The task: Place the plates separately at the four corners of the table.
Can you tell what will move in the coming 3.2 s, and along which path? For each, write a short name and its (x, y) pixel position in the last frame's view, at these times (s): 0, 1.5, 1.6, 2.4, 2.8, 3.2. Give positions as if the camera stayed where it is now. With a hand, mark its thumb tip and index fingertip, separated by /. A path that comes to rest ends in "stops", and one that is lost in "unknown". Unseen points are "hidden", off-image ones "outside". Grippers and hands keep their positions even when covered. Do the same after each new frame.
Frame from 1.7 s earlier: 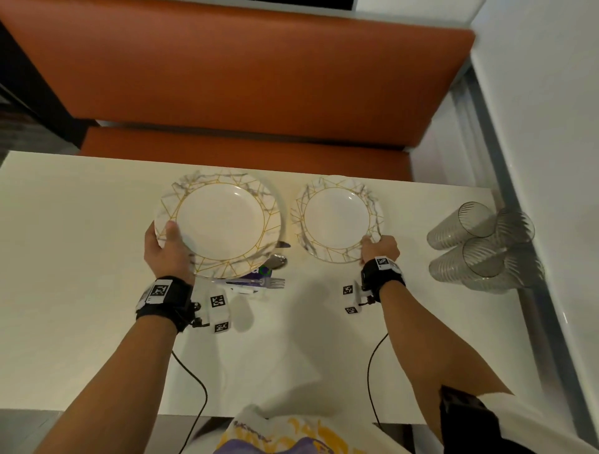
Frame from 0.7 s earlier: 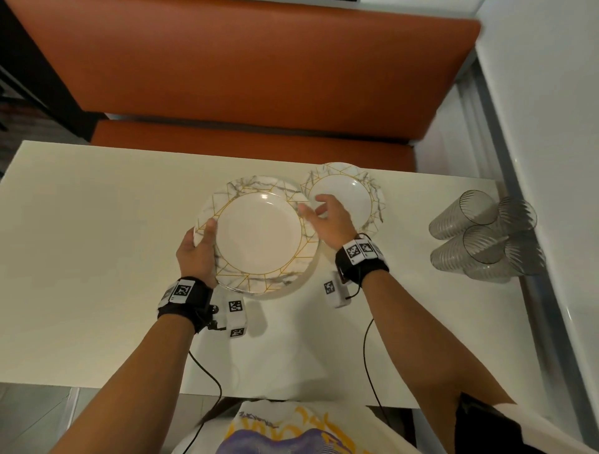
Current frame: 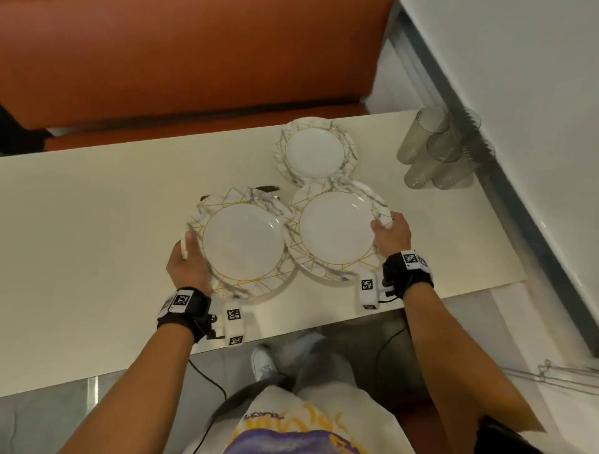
marble-patterned plate with gold lines: (337, 227) (329, 272) stops
marble-patterned plate with gold lines: (243, 242) (220, 260) (213, 266) (163, 165) (155, 167) (150, 170)
left hand: (187, 230)/(188, 241) (158, 251)/(159, 258) (153, 252)/(162, 257) (38, 261)/(58, 261) (36, 264)/(57, 266) (43, 253)/(62, 253)
right hand: (373, 220)/(385, 214) (296, 243)/(306, 236) (260, 242)/(274, 232) (209, 156)/(205, 157) (201, 166)/(196, 168) (197, 166)/(202, 166)

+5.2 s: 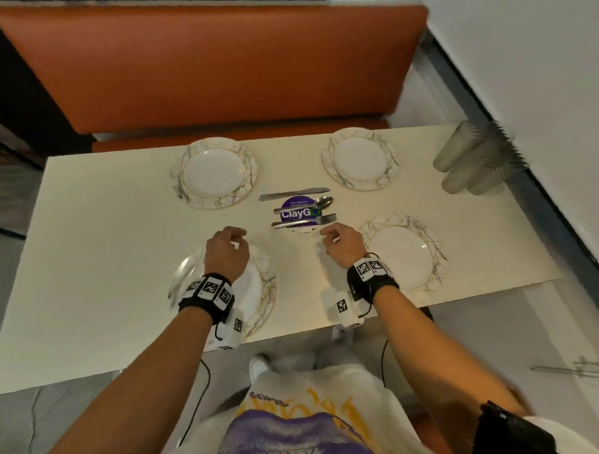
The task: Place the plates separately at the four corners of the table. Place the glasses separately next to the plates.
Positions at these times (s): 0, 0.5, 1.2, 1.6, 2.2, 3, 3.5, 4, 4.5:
ribbed clear glass: (465, 171) (465, 171) (460, 171) (461, 170) (461, 174) (367, 178) (363, 186) (369, 184) (369, 183)
ribbed clear glass: (496, 173) (496, 173) (484, 171) (482, 171) (482, 174) (416, 188) (420, 194) (415, 190) (422, 191)
left hand: (240, 245)/(245, 237) (427, 160)/(428, 160) (474, 170)/(499, 143) (476, 171)/(495, 143) (484, 180)/(487, 146) (393, 180)/(367, 153) (385, 193)/(362, 162) (395, 191)/(367, 161) (439, 138)/(422, 122)
right hand: (328, 240)/(320, 237) (479, 169)/(470, 165) (497, 168)/(525, 131) (496, 166)/(516, 138) (494, 168)/(508, 149) (420, 185)/(431, 161) (423, 194)/(434, 169) (416, 191)/(425, 165) (481, 140)/(485, 129)

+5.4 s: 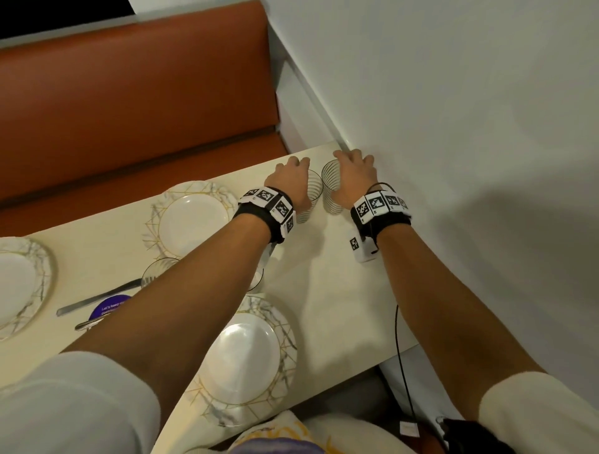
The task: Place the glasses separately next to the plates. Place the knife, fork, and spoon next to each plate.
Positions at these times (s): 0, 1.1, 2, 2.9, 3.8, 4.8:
ribbed clear glass: (310, 190) outside outside outside stops
ribbed clear glass: (333, 182) outside outside outside stops
silver table knife: (101, 296) (101, 296) (101, 296) (101, 296) (115, 297) (80, 262)
left hand: (306, 206)/(304, 161) outside outside (78, 316)/(87, 296) (100, 304)/(108, 295) (68, 284)/(76, 290)
right hand: (332, 194)/(339, 154) outside outside (117, 300)/(114, 281) (135, 287)/(130, 278) (136, 283)/(132, 274)

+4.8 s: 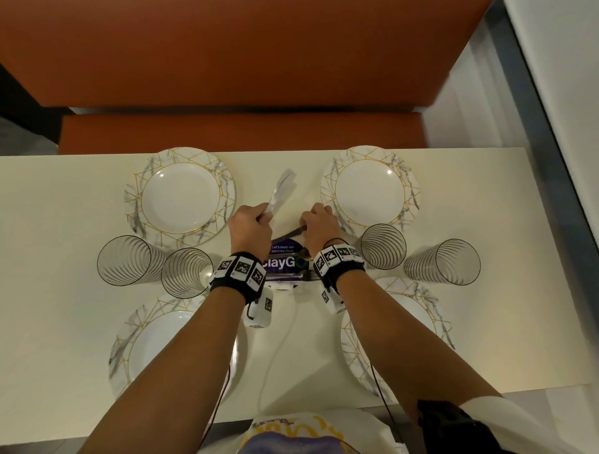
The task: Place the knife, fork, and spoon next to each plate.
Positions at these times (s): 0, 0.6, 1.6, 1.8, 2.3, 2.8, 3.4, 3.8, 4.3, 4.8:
silver table knife: hidden (289, 218) (307, 239) (308, 235) (282, 240) (288, 282) (264, 354) (264, 356) (252, 358) (252, 356)
silver table knife: (278, 198) (266, 195) (292, 234) (292, 237) (268, 247) (250, 293) (228, 323) (223, 337) (212, 344) (226, 350)
left hand: (262, 215)/(266, 223) (266, 207)/(265, 212) (302, 224)/(313, 224) (304, 228)/(316, 225) (279, 242)/(287, 243) (260, 291)/(265, 289) (233, 331)/(237, 334) (219, 347)/(233, 342) (209, 354)/(224, 347) (223, 344)/(234, 346)
right hand: (307, 233)/(302, 222) (311, 213)/(307, 214) (316, 181)/(321, 175) (314, 181)/(318, 179) (283, 226)/(286, 230) (293, 273)/(289, 279) (269, 341)/(273, 343) (265, 363)/(265, 325) (253, 367)/(249, 327) (263, 340)/(264, 323)

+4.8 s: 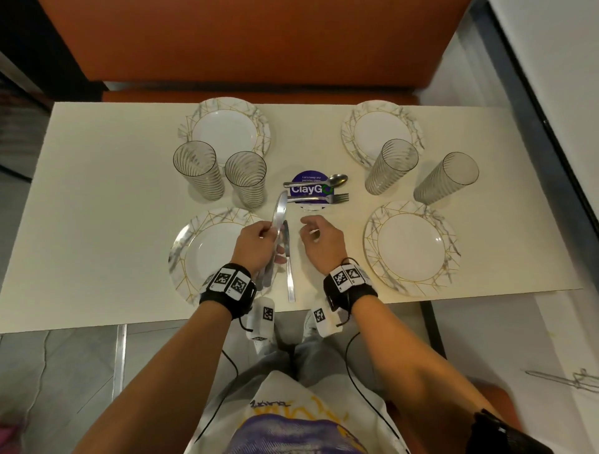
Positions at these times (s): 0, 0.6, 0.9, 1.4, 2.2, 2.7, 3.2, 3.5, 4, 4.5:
silver table knife: hidden (432, 229) (505, 229) (506, 240) (490, 247) (487, 246) (487, 245) stops
silver table knife: (275, 234) (394, 222) (444, 234) (455, 238) (443, 239) (439, 234) (438, 226) (413, 215) (359, 177) (339, 152)
left hand: (273, 229)/(281, 233) (403, 221)/(405, 223) (450, 226)/(452, 228) (458, 232)/(465, 233) (448, 232)/(453, 233) (441, 232)/(448, 232) (444, 226)/(447, 227) (421, 216)/(421, 221) (337, 192)/(330, 186) (333, 138)/(324, 133)
right hand: (304, 230)/(304, 220) (415, 216)/(414, 215) (480, 221)/(477, 221) (487, 239)/(482, 239) (465, 251)/(461, 229) (459, 249)/(456, 226) (460, 198)/(452, 201) (426, 191)/(425, 194) (397, 154)/(395, 156) (355, 180)/(355, 177)

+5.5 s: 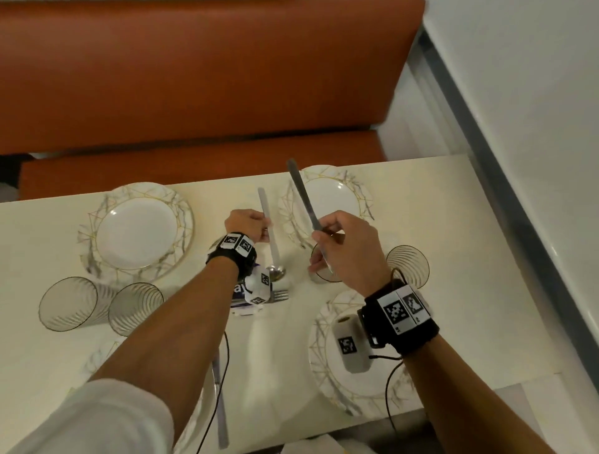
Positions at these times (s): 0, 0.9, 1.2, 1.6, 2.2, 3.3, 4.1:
silver table knife: (269, 226) (267, 220) (268, 212) (265, 221) stops
silver table knife: (308, 206) (316, 197) (321, 198) (319, 197) (317, 198) outside (70, 256)
left hand: (268, 225)/(267, 221) (273, 226)/(266, 206) (263, 229)/(266, 211) (263, 228)/(263, 206) (265, 222)/(259, 203) outside (69, 255)/(65, 254)
right hand: (316, 232)/(318, 232) (331, 224)/(322, 207) (338, 226)/(329, 208) (336, 224)/(327, 208) (333, 225)/(324, 209) (29, 302)/(13, 284) (127, 264)/(114, 258)

